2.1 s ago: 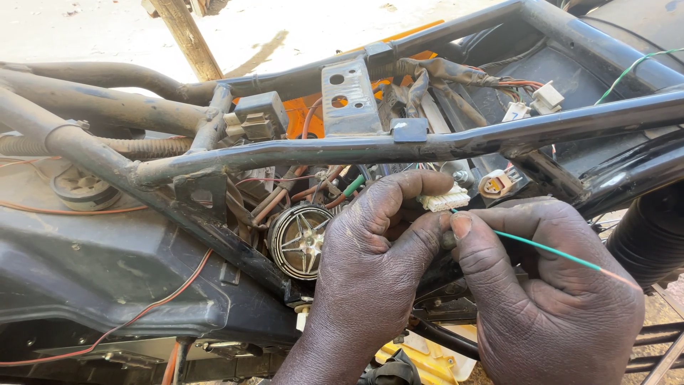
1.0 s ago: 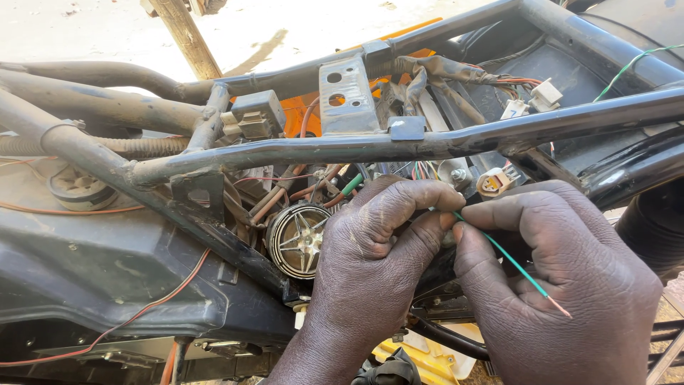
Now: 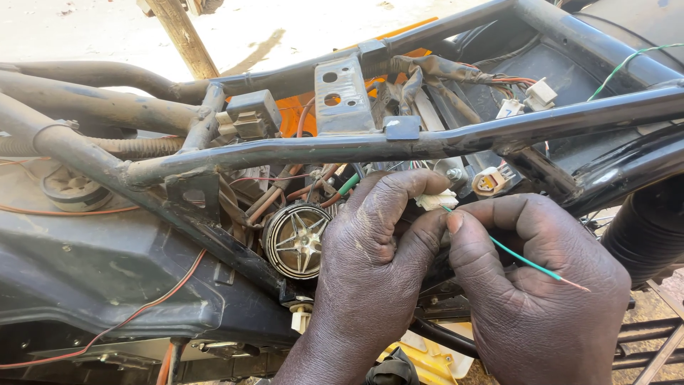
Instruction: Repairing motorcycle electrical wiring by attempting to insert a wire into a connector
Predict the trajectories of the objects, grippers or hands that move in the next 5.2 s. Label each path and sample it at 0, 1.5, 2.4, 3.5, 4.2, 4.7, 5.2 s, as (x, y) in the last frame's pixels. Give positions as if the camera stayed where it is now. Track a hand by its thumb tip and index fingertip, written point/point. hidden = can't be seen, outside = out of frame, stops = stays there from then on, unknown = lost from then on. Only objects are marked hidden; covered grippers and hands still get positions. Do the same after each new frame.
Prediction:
short green wire with stripped ends: (513, 253) (500, 249) (509, 244) (541, 240) (543, 255) (530, 258) (528, 258)
left hand: (439, 212)/(441, 184) (443, 215)/(450, 193) (437, 213)/(440, 172) (441, 216)/(428, 173) (441, 212)/(439, 172) stops
right hand: (465, 212)/(468, 217) (463, 219)/(466, 229) (466, 219)/(463, 227) (473, 211)/(461, 240) (471, 207)/(474, 208) (464, 209)/(462, 215) (462, 211)/(462, 215)

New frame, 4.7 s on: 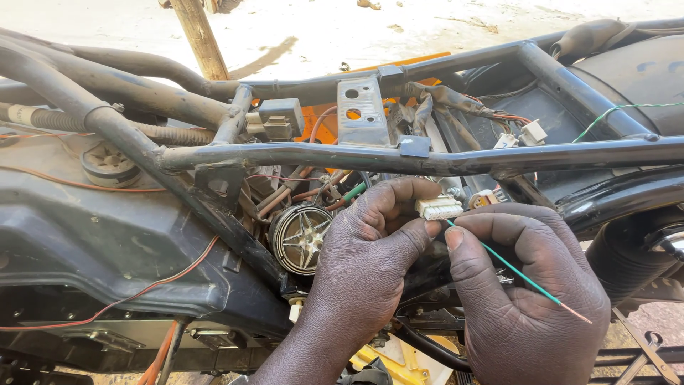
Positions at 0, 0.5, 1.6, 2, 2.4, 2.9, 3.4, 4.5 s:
short green wire with stripped ends: (514, 269) (512, 270) (503, 264) (494, 275) (495, 270) (509, 268) (496, 266) (498, 273)
right hand: (462, 223)/(460, 228) (460, 224)/(459, 228) (461, 215)/(464, 257) (454, 234)/(463, 230) (462, 234)/(463, 236) (466, 216)/(458, 260) (459, 226)/(461, 246) (447, 233)/(453, 238)

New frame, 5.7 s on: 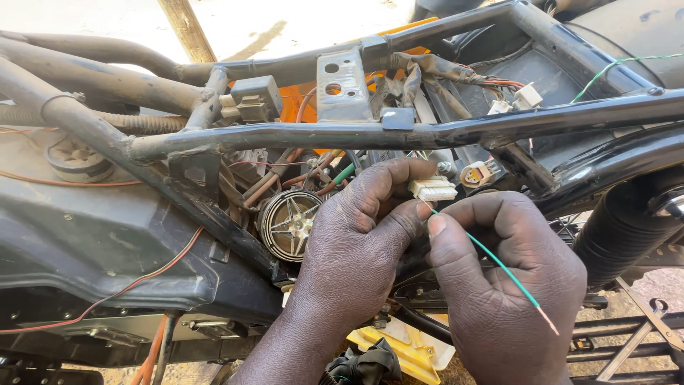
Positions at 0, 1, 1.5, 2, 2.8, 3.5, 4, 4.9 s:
short green wire with stripped ends: (496, 261) (493, 254) (495, 252) (484, 259) (483, 256) (484, 256) (488, 244) (487, 250)
right hand: (447, 219)/(447, 224) (449, 216)/(452, 227) (448, 207)/(449, 229) (436, 216)/(453, 211) (436, 218)/(444, 214) (425, 213)/(449, 209) (449, 196)/(452, 241) (434, 213)/(451, 205)

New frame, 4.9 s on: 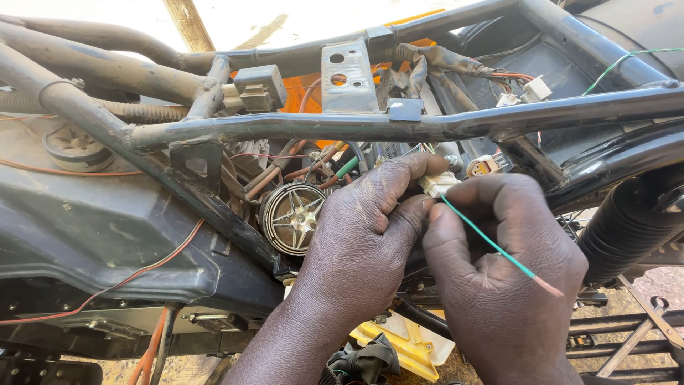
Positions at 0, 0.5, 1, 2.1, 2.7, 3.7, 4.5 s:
short green wire with stripped ends: (495, 245) (579, 239) (512, 246) (502, 247) (500, 251) (494, 245) (498, 241)
right hand: (441, 206)/(458, 198) (514, 186)/(491, 239) (472, 207)/(474, 223) (455, 206)/(456, 222) (437, 204)/(452, 204) (448, 208)/(451, 208) (454, 197)/(451, 224)

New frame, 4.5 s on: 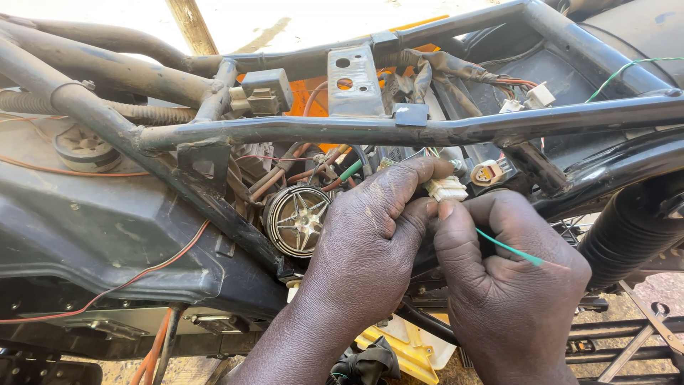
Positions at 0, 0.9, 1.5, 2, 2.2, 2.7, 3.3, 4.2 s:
short green wire with stripped ends: (501, 245) (560, 252) (508, 249) (516, 249) (511, 243) (495, 254) (505, 246) (506, 244)
right hand: (457, 201)/(454, 227) (493, 205)/(500, 210) (465, 212)/(471, 215) (465, 206)/(470, 216) (467, 205)/(472, 220) (455, 211)/(459, 204) (462, 203)/(462, 220) (462, 194)/(477, 258)

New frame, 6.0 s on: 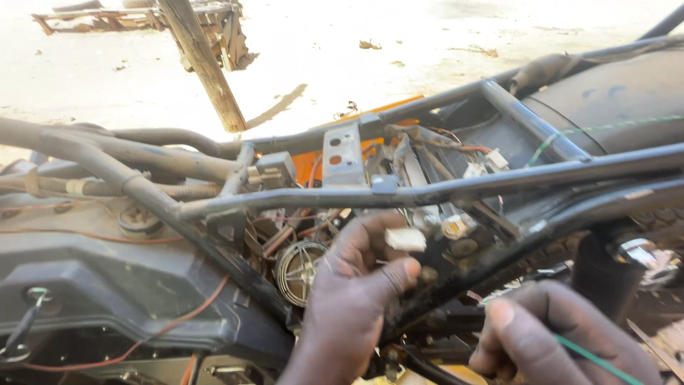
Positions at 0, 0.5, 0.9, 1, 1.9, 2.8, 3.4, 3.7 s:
short green wire with stripped ends: (566, 343) (458, 296) (512, 309) (530, 313) (477, 304) (548, 237) (607, 279) (613, 275)
white multi-pin connector: (405, 240) (399, 242) (414, 225) (414, 225) (414, 225) (414, 225) hidden hidden
small cream connector: hidden hidden (387, 257) (387, 257) (373, 257) (373, 262) hidden hidden
left hand: (418, 269)/(404, 224) (354, 222)/(398, 235) (341, 231)/(351, 234) (339, 237)/(341, 232) (357, 256)/(355, 243) (448, 302)/(476, 256) (476, 238)/(447, 228) (450, 207)/(420, 239)
right hand: (500, 304)/(487, 359) (459, 300)/(464, 332) unknown

